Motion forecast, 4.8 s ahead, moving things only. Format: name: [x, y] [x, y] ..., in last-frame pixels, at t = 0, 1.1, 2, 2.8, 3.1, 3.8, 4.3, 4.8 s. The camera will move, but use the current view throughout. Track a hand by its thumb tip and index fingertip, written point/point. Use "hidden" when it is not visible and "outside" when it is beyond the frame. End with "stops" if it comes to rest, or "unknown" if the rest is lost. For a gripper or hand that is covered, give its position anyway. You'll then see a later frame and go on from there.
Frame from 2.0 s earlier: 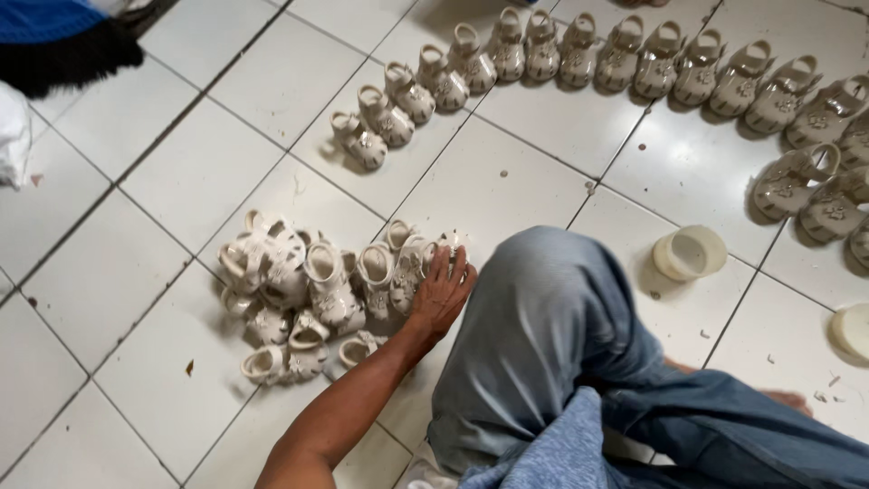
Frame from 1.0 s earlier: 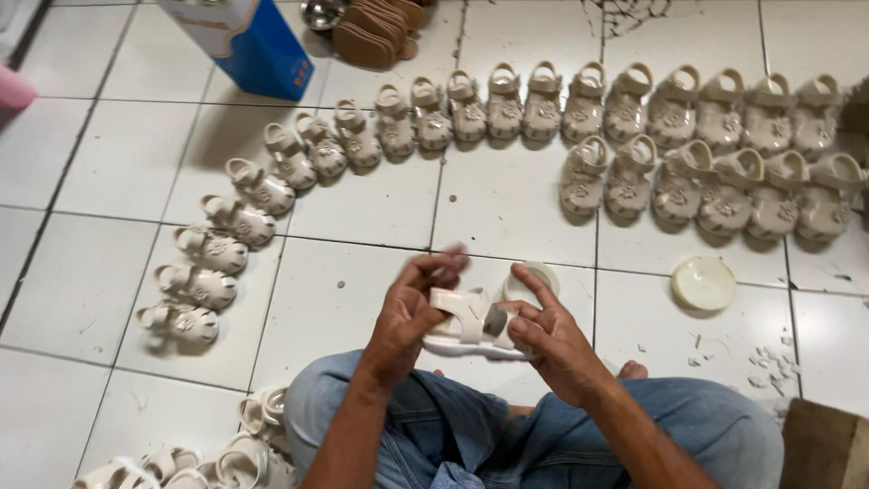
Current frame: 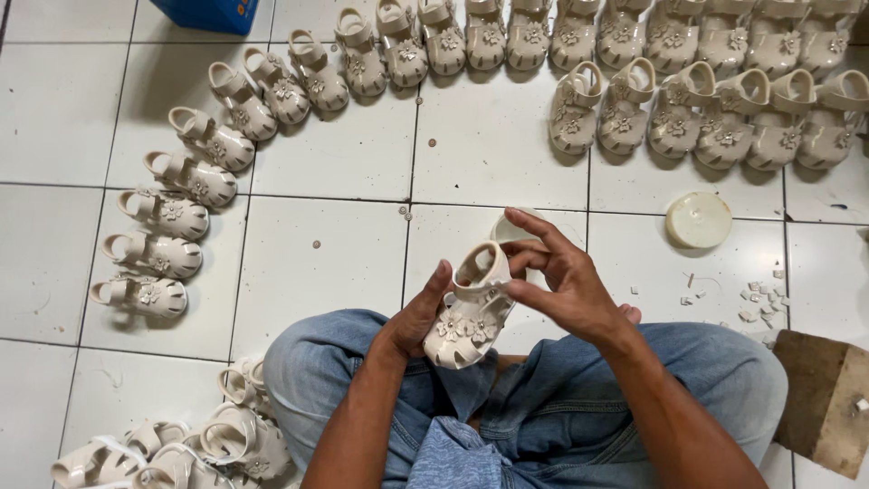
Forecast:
beige toddler sandal with flowers: [470, 310] [489, 269] [489, 256] [488, 266] [487, 262] [484, 260] [479, 290] [470, 282]
left hand: [443, 265]/[500, 286] [497, 316]/[482, 265] [488, 275]/[482, 267] [477, 264]/[484, 276] [486, 278]/[481, 276] [480, 275]/[470, 271] [471, 278]/[477, 277] [455, 271]/[461, 272]
right hand: [507, 286]/[510, 212] [521, 257]/[536, 199] [496, 266]/[525, 203] [499, 262]/[525, 210] [495, 262]/[520, 205] [495, 282]/[515, 218] [497, 291]/[507, 225] [487, 269]/[511, 230]

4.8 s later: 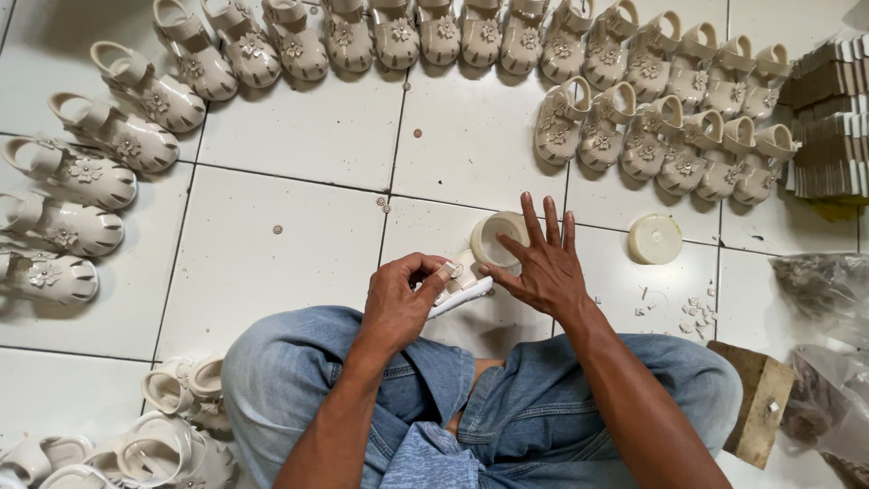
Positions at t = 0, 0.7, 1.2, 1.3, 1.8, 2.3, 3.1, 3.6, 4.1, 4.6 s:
beige toddler sandal with flowers: [459, 285] [459, 297] [460, 317] [461, 319] [460, 323] [461, 322] [460, 320] [452, 282] [460, 271] [456, 283]
left hand: [446, 272]/[448, 274] [454, 283]/[452, 285] [460, 303]/[460, 305] [463, 302]/[462, 304] [458, 306]/[465, 300] [458, 304]/[462, 299] [456, 305]/[462, 299] [444, 280]/[450, 276] [460, 284]/[435, 215] [455, 289]/[454, 267]
right hand: [472, 272]/[494, 233] [515, 283]/[517, 276] [508, 314]/[476, 297] [508, 316]/[476, 296] [490, 328]/[467, 301] [500, 331]/[479, 300] [491, 320]/[475, 285] [492, 287]/[505, 234] [490, 271]/[513, 208] [492, 277]/[516, 209]

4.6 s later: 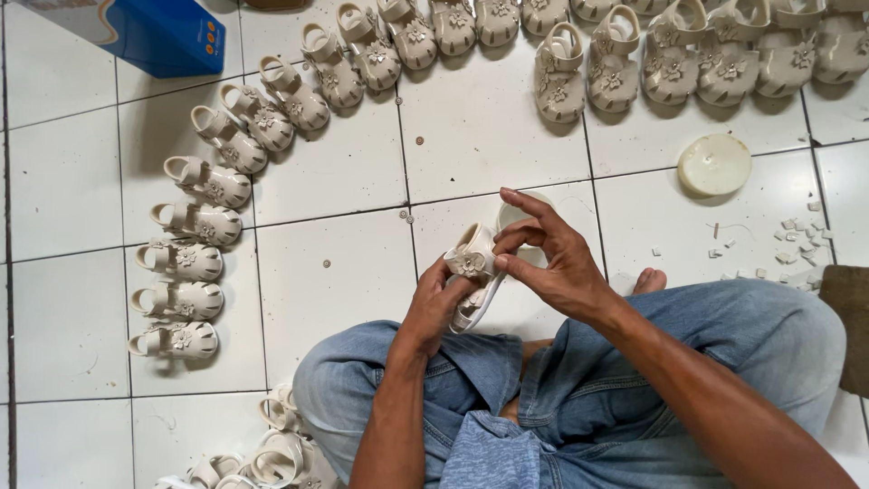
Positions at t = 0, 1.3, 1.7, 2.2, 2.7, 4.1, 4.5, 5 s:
beige toddler sandal with flowers: [472, 276] [459, 259] [401, 241] [400, 240] [407, 239] [440, 244] [413, 239] [412, 241]
left hand: [475, 281]/[478, 259] [418, 239]/[436, 224] [357, 225]/[370, 213] [348, 230]/[383, 217] [356, 227]/[394, 218] [402, 230]/[425, 223] [367, 230]/[404, 218] [361, 235]/[404, 223]
right hand: [499, 264]/[504, 192] [505, 283]/[519, 235] [513, 264]/[523, 216] [508, 260]/[528, 224] [528, 266]/[542, 253] [498, 286]/[484, 273] [514, 270]/[532, 224] [501, 266]/[521, 224]

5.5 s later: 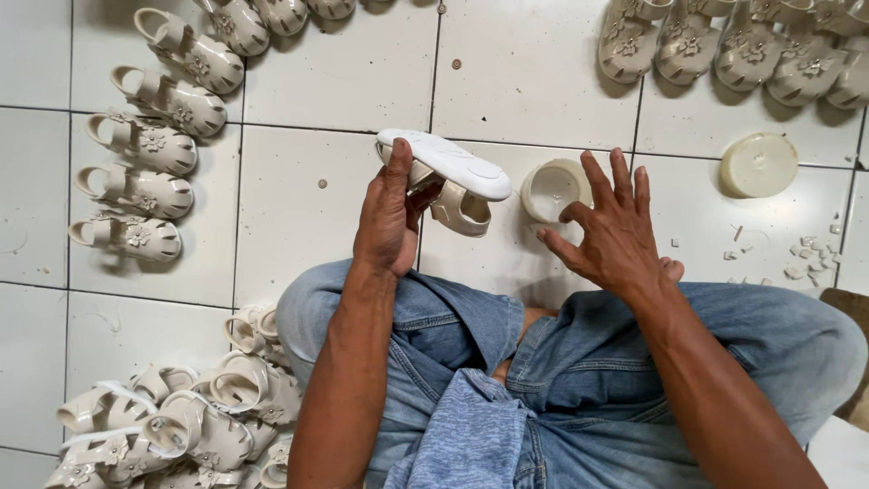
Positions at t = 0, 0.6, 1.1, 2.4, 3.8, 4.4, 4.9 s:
beige toddler sandal with flowers: [445, 175] [459, 183] [469, 187] [488, 195] [507, 116] [570, 82] [566, 28]
left hand: [394, 149]/[434, 149] [420, 156]/[444, 156] [438, 161]/[455, 159] [428, 159]/[441, 162] [513, 137]/[477, 113] [499, 181]/[468, 149] [509, 181]/[481, 153]
right hand: [538, 240]/[565, 229] [519, 239]/[502, 214] [515, 234]/[506, 224] [515, 222]/[542, 178] [627, 145]/[676, 103] [566, 160]/[620, 92] [538, 87]/outside

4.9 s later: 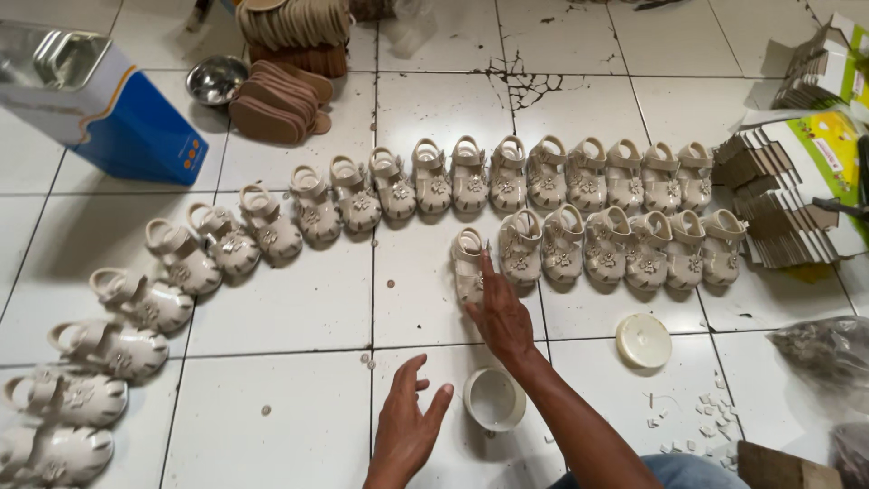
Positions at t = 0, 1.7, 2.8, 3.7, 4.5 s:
beige toddler sandal with flowers: hidden hidden [408, 422] [448, 403] [447, 397]
right hand: [460, 301]/[486, 236] outside [476, 424]/[488, 355] [472, 402]/[488, 327] [470, 393]/[483, 325]

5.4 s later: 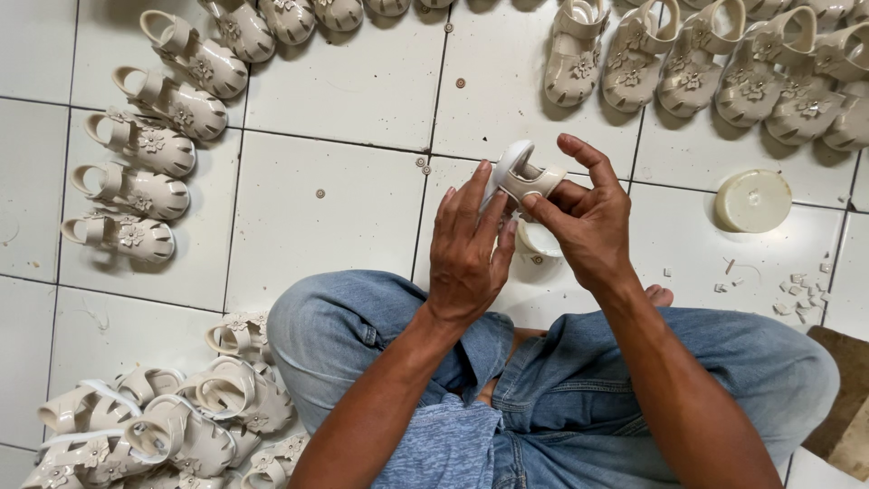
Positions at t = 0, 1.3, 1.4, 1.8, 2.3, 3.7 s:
beige toddler sandal with flowers: [513, 193] [490, 253] [476, 250] [466, 244] [471, 250] [478, 283]
left hand: [512, 224]/[502, 191] [483, 227]/[481, 223] [467, 218]/[467, 217] [453, 211]/[450, 209] [466, 216]/[464, 218] [491, 242]/[492, 242]
right hand: [530, 198]/[561, 138] [545, 202]/[552, 167] [544, 234]/[553, 196] [521, 259]/[547, 217] [542, 265]/[565, 257] [535, 254]/[494, 241]

